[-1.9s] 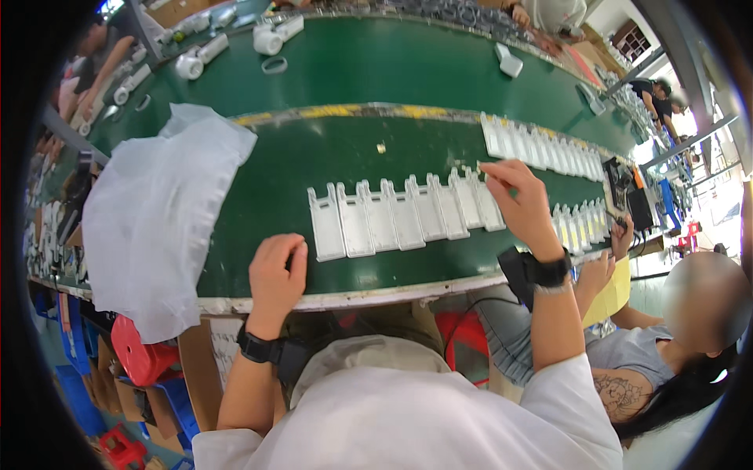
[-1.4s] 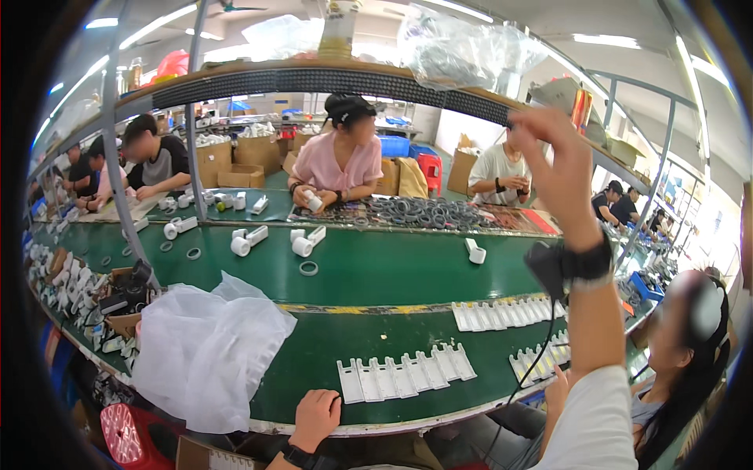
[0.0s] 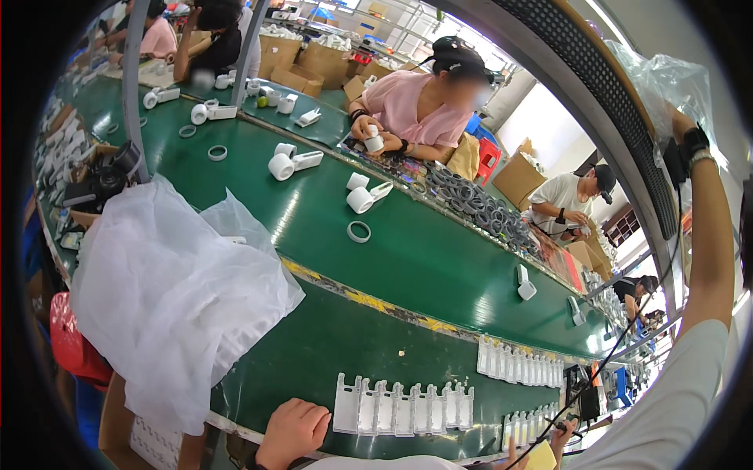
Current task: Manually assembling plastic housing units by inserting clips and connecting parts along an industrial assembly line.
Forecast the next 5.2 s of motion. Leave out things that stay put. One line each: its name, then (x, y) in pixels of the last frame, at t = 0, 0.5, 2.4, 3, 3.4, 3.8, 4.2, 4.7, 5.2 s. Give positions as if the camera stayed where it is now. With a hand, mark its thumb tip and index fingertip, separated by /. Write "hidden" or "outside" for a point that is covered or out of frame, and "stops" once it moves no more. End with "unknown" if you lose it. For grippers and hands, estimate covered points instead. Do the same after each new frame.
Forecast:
left hand: (325, 417)/(325, 414) (311, 416)/(313, 414) (330, 420)/(329, 417) (292, 411)/(292, 409) stops
right hand: (652, 90)/(642, 89) (509, 459)/(512, 443) (672, 166)/(654, 150) (296, 318)/(298, 311) (305, 318)/(308, 318) (359, 296)/(350, 305) (441, 330)/(436, 327) (452, 354)/(452, 349) (349, 334)/(345, 326)

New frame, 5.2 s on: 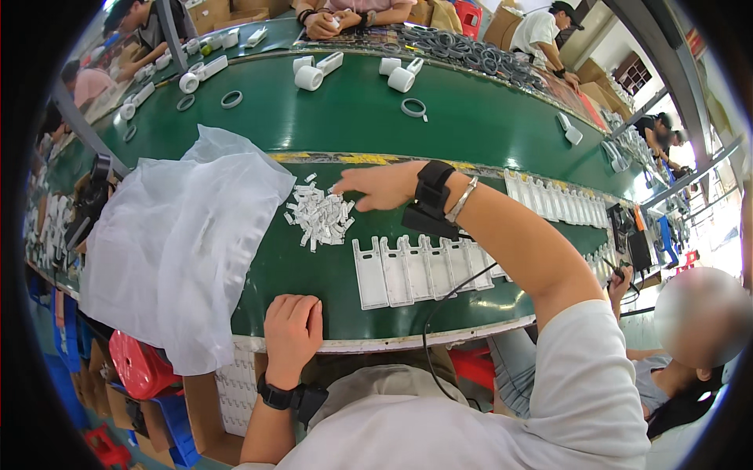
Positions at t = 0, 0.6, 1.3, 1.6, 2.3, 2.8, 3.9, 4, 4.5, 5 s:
small white clip: hidden hidden hidden hidden hidden hidden (451, 363) (459, 366) (431, 407) (480, 304)
left hand: (315, 305)/(313, 302) (316, 317)/(313, 309) (316, 314)/(315, 307) (315, 317)/(314, 310) (317, 310)/(315, 304) (318, 302)/(315, 298) (438, 369)/(441, 358) (451, 369)/(450, 361) (421, 396)/(424, 395) (397, 347)/(397, 347)
right hand: (353, 198)/(348, 192) (426, 128)/(433, 120) (433, 126)/(440, 120) (426, 133)/(433, 134) (392, 137)/(397, 137) (318, 193)/(317, 192) (459, 361)/(454, 355) (463, 367)/(460, 360) (439, 410)/(439, 405) (481, 309)/(479, 303)

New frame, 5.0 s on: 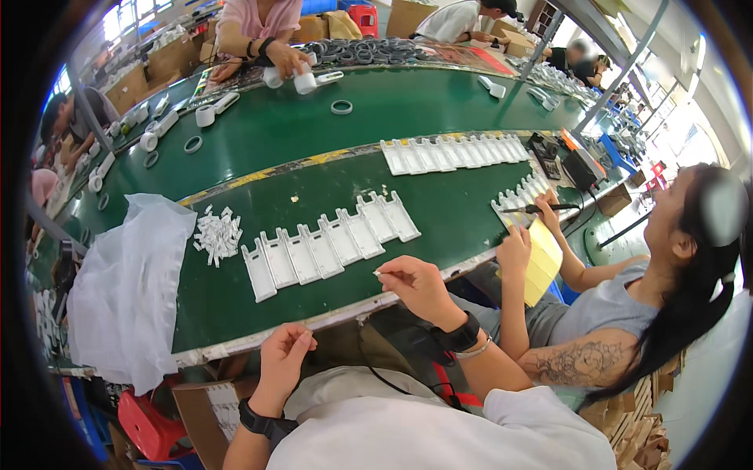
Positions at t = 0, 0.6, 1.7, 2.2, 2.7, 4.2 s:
small white clip: (378, 274) (385, 244) hidden hidden hidden hidden
left hand: (307, 334)/(310, 335) (334, 312)/(331, 287) (336, 311)/(332, 291) (335, 311)/(331, 295) (335, 310)/(332, 295) (372, 297)/(359, 261)
right hand: (381, 278)/(377, 273) (388, 241)/(388, 237) (353, 237)/(348, 235) (353, 229)/(349, 229) (354, 230)/(351, 228) (355, 238)/(346, 235)

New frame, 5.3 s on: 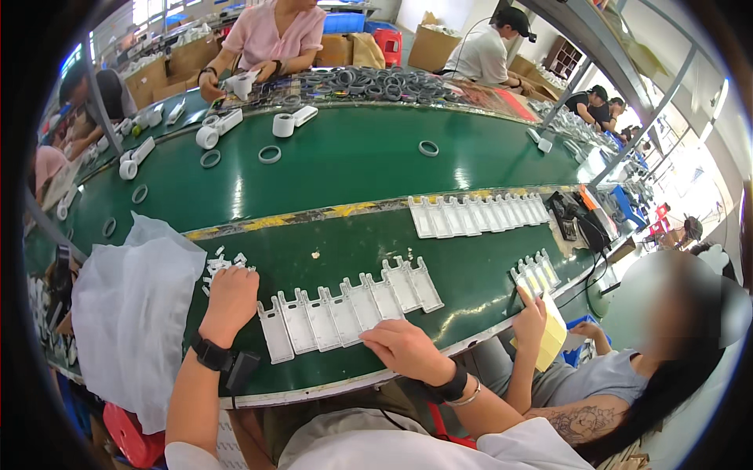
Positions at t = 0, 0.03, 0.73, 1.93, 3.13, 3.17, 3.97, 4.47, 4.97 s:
small white clip: hidden hidden (341, 347) (366, 284) hidden hidden hidden hidden hidden
small white clip: hidden hidden hidden hidden hidden hidden (335, 326) (320, 305) hidden
left hand: (252, 289)/(249, 287) (252, 288)/(250, 285) (318, 357)/(321, 351) (358, 363)/(355, 342) (241, 307)/(241, 300) (241, 308)/(241, 300) (312, 351)/(309, 336) (338, 363)/(334, 346) (317, 354)/(314, 340)
right hand: (368, 343)/(364, 338) (367, 344)/(363, 339) (342, 352)/(340, 346) (378, 291)/(368, 284) (386, 313)/(379, 308) (385, 314)/(378, 309) (334, 333)/(332, 326) (331, 305)/(331, 305) (335, 311)/(330, 306)

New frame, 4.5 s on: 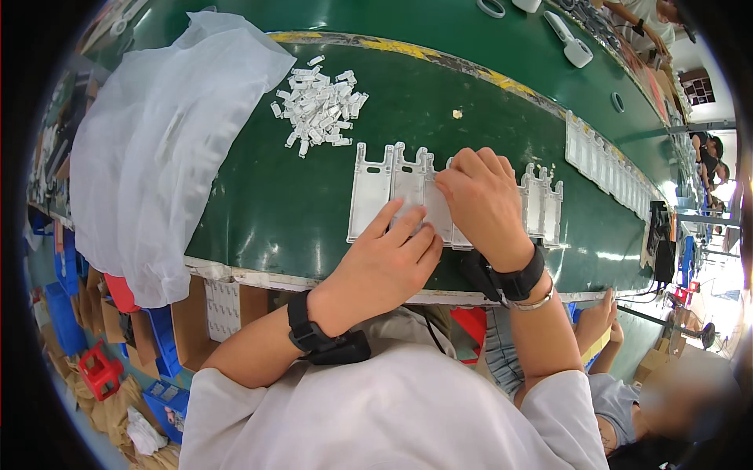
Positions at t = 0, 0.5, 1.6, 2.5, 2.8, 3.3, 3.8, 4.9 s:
small white clip: hidden hidden (341, 141) (341, 141) (341, 141) (341, 141) (341, 141) (379, 215)
left hand: (423, 261)/(430, 239) (410, 245)/(418, 225) (387, 242)/(393, 234) unknown
right hand: (447, 185)/(448, 185) (452, 196)/(449, 187) (410, 244)/(406, 230) (424, 183)/(423, 181) (424, 182)/(418, 176) (424, 185)/(423, 185) (436, 188)/(428, 176) (379, 221)/(375, 210)

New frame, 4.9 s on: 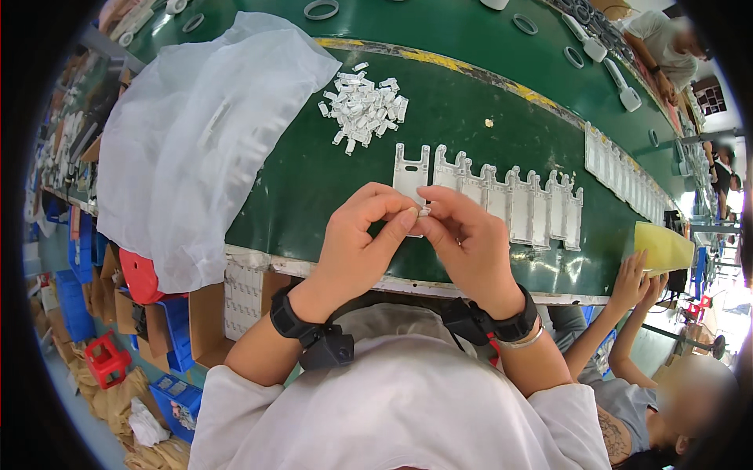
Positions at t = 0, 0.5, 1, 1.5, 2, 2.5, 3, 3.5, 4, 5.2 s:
row of white plastic housings: (494, 203) (494, 203) (494, 203) (494, 203) (494, 203) (494, 203) (494, 203) (497, 205) (556, 222) (611, 249)
white translucent wrapping sheet: (202, 143) (202, 143) (202, 143) (202, 143) (202, 143) (202, 143) (202, 143) (202, 143) (202, 143) (171, 140)
small white clip: (424, 211) (426, 168) hidden hidden hidden hidden hidden hidden hidden hidden
left hand: (410, 214)/(414, 213) (407, 238)/(412, 218) (410, 243)/(416, 228) (411, 244)/(415, 230) (409, 240)/(410, 230) (412, 240)/(411, 228) (410, 240)/(411, 229) (391, 237)/(401, 224) (466, 247)/(478, 236) (180, 137)/(162, 117)
right hand: (423, 216)/(419, 206) (434, 173)/(432, 162) (425, 172)/(417, 169) (430, 184)/(427, 182) (431, 180)/(432, 183) (432, 184)/(430, 182) (432, 199)/(425, 184) (425, 263)/(438, 223) (486, 260)/(508, 234) (511, 247)/(515, 232)

